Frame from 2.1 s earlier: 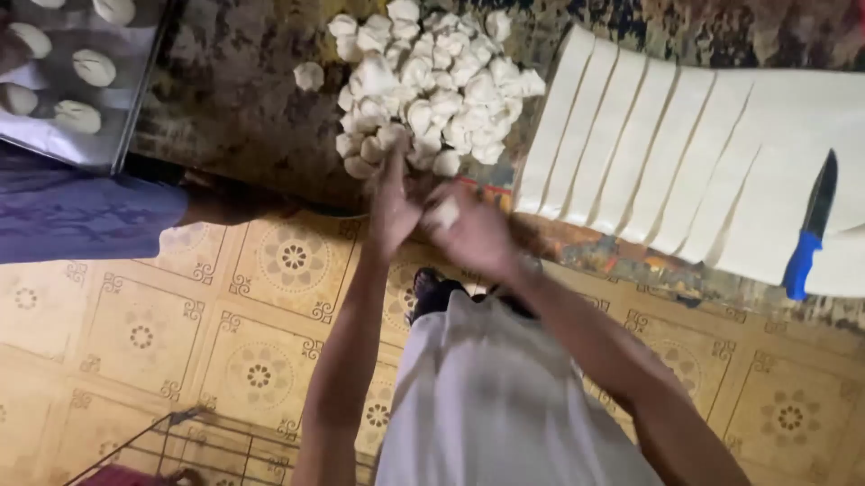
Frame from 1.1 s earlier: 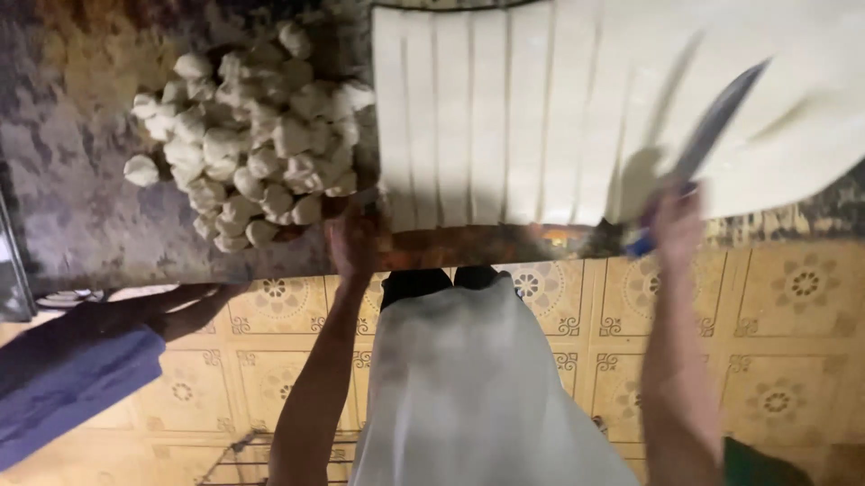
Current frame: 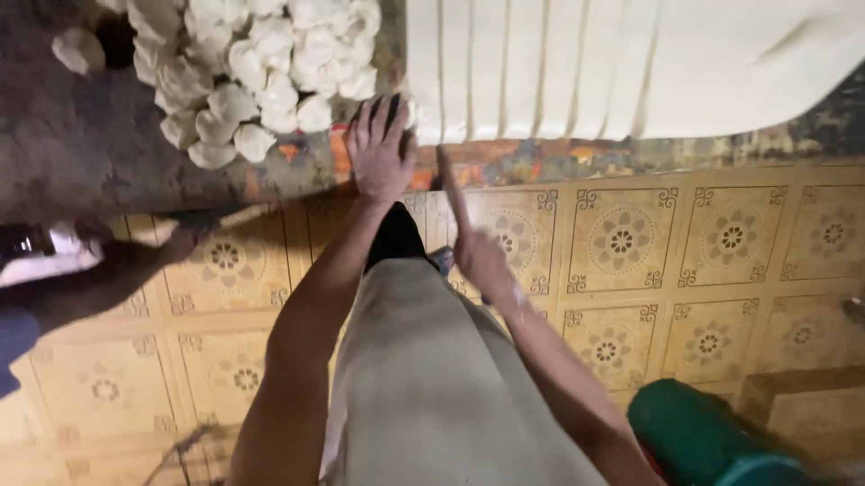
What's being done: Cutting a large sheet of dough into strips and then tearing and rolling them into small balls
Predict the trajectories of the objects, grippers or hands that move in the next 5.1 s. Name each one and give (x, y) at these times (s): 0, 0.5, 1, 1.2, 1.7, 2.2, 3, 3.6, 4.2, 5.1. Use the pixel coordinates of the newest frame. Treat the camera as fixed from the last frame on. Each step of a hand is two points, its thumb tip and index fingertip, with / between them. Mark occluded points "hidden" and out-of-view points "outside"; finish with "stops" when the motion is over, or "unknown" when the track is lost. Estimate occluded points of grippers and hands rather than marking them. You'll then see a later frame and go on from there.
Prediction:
blue-handled knife: (453, 203) outside (478, 171) (503, 159) (515, 19) (558, 96) (570, 179) outside (668, 60) (651, 176)
left hand: (412, 138)/(407, 106) (410, 112)/(402, 74) (411, 125)/(407, 91) (412, 122)/(407, 87) (416, 105)/(410, 72) (425, 107)/(413, 75) (433, 120)/(418, 85) (439, 104)/(421, 67) (450, 106)/(427, 71) (441, 122)/(403, 83)
right hand: (458, 242)/(455, 190) outside (481, 212)/(481, 158) (503, 208)/(507, 162) (509, 37)/outside (559, 139)/(574, 91) (583, 226)/(578, 180) outside (665, 111)/(680, 60) (659, 219)/(664, 178)

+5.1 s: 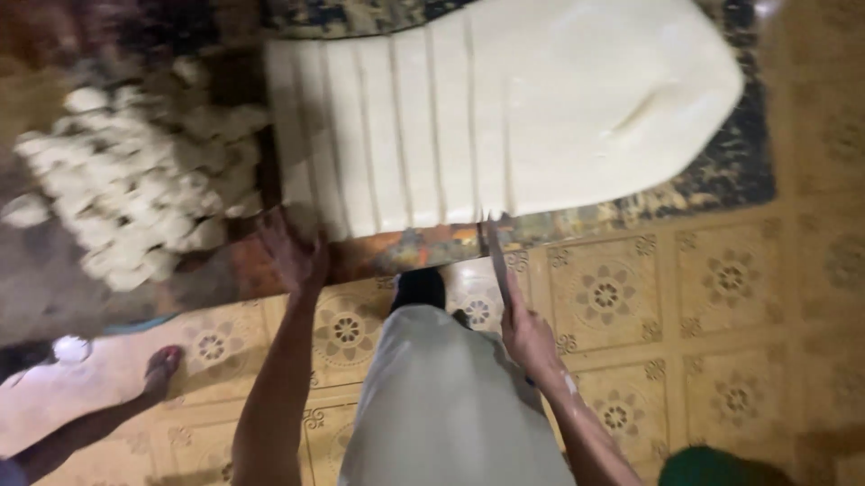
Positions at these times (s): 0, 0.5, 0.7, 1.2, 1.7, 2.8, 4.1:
blue-handled knife: (500, 270) (515, 39) (509, 109) (553, 170) (551, 73) (574, 68) (610, 220)
left hand: (319, 235)/(276, 209) (320, 187)/(285, 174) (318, 196)/(284, 182) (319, 201)/(281, 186) (324, 188)/(290, 177) (338, 206)/(317, 185) (470, 200)/(464, 173)
right hand: (505, 314)/(506, 272) (511, 30)/(508, 11) (510, 140)/(512, 91) (548, 200)/(566, 161) (545, 81)/(552, 49) (562, 67)/(575, 29) (600, 226)/(600, 186)

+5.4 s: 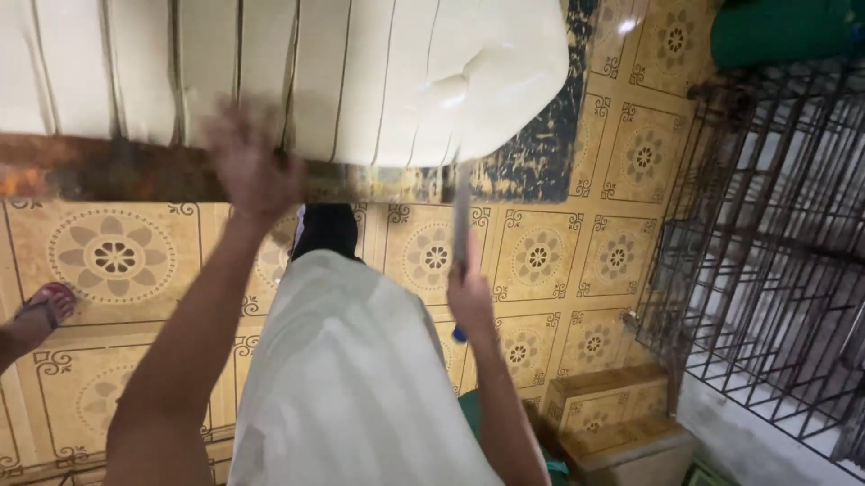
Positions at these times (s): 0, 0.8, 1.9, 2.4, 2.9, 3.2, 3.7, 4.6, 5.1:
blue-handled knife: (461, 243) (482, 188) (503, 220) outside outside stops
long dough strip: outside outside outside outside outside outside outside outside (1, 17)
left hand: (293, 137)/(265, 97) (336, 147)/(312, 105) (332, 121)/(318, 71) (354, 134)/(329, 89) (97, 77)/(106, 81) outside outside outside outside
right hand: (453, 260)/(472, 230) (482, 183)/(505, 145) (508, 226)/(515, 202) outside (374, 89)/(356, 63) (204, 30)/outside outside outside outside

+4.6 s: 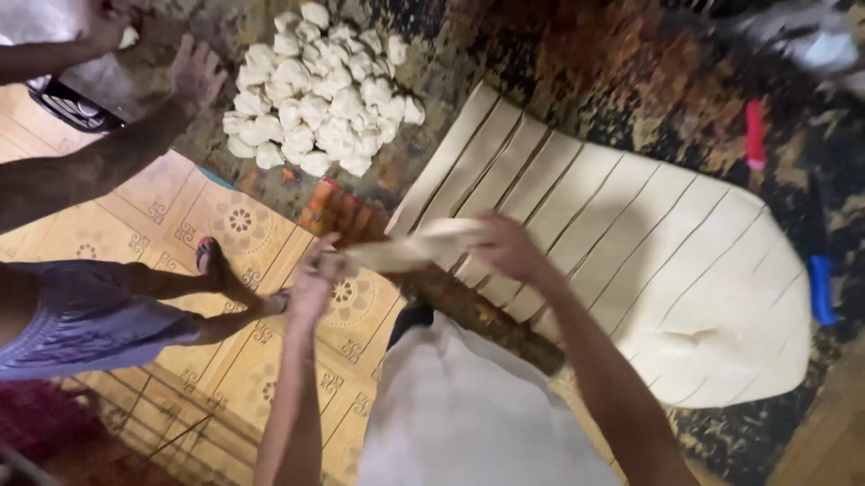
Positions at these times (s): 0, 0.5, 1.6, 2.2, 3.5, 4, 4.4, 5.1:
long dough strip: (409, 250) (489, 240) (489, 248) (504, 235) (510, 259) (496, 243) (488, 245) (460, 258)
small dough ball: hidden hidden (381, 181) (418, 151) stops
left hand: (344, 252)/(341, 232) (405, 260)/(409, 245) (401, 203)/(368, 176) (433, 238)/(427, 246) (428, 215)/(424, 231) (438, 267)/(436, 250) (445, 240)/(442, 244) (421, 243)/(421, 216)
right hand: (467, 247)/(463, 220) (409, 253)/(410, 248) (402, 271)/(417, 241) (430, 268)/(440, 251) (426, 270)/(443, 273) (442, 288)/(443, 259) (437, 265)/(436, 251) (434, 252)/(417, 230)

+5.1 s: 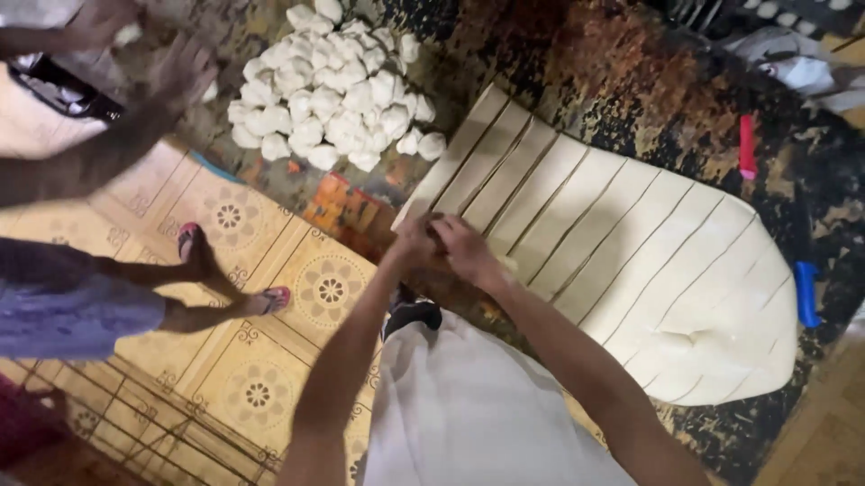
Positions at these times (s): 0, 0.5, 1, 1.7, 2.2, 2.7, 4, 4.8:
long dough strip: (473, 254) (483, 257) (464, 225) (462, 252) (467, 222) (463, 245) (438, 235) hidden
long dough strip: (450, 155) (450, 155) (450, 155) (450, 155) (450, 155) (450, 155) (450, 155) (463, 141)
left hand: (439, 237)/(439, 209) (457, 223)/(449, 232) (444, 207)/(429, 168) (459, 226)/(455, 228) (444, 196)/(421, 152) (471, 242)/(468, 234) (458, 229)/(459, 230) (461, 160)/(464, 145)
right hand: (450, 246)/(433, 224) (454, 260)/(459, 243) (443, 227)/(448, 197) (452, 258)/(451, 228) (449, 244)/(457, 211) (470, 264)/(466, 235) (506, 255)/(515, 237) (461, 216)/(478, 190)

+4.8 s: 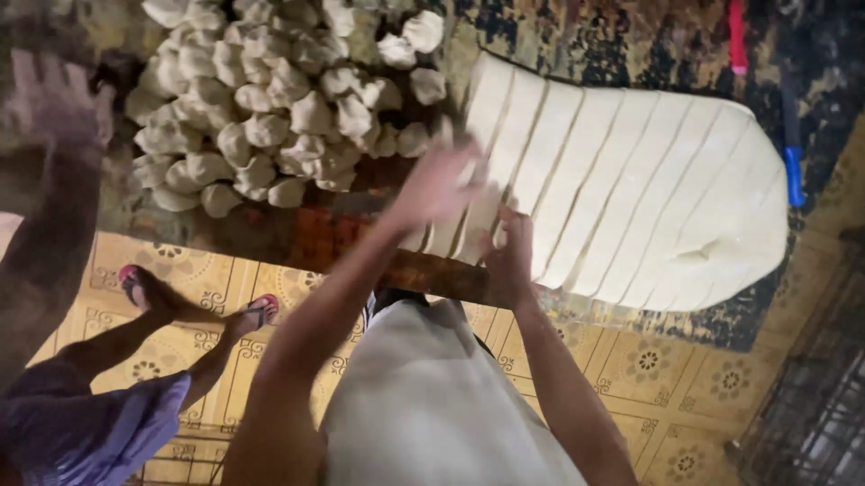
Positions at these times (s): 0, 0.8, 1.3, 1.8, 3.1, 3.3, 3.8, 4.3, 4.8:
long dough strip: (466, 146) (462, 280) (585, 242) (585, 265) (586, 260) (597, 267) (580, 245) (599, 260) (594, 251)
left hand: (477, 177)/(471, 153) (366, 286)/(351, 273) (529, 265)/(509, 288) (492, 232)/(461, 218) (494, 220)/(473, 214) (509, 259)/(482, 224) (512, 240)/(506, 247) (514, 256)/(490, 212) (540, 252)/(534, 244)
right hand: (489, 235)/(503, 203) (541, 288)/(529, 262) (521, 310)/(520, 282) (509, 320)/(509, 291) (523, 310)/(520, 290) (516, 272)/(519, 234) (522, 273)/(525, 255) (518, 261)/(523, 224) (555, 276)/(550, 251)

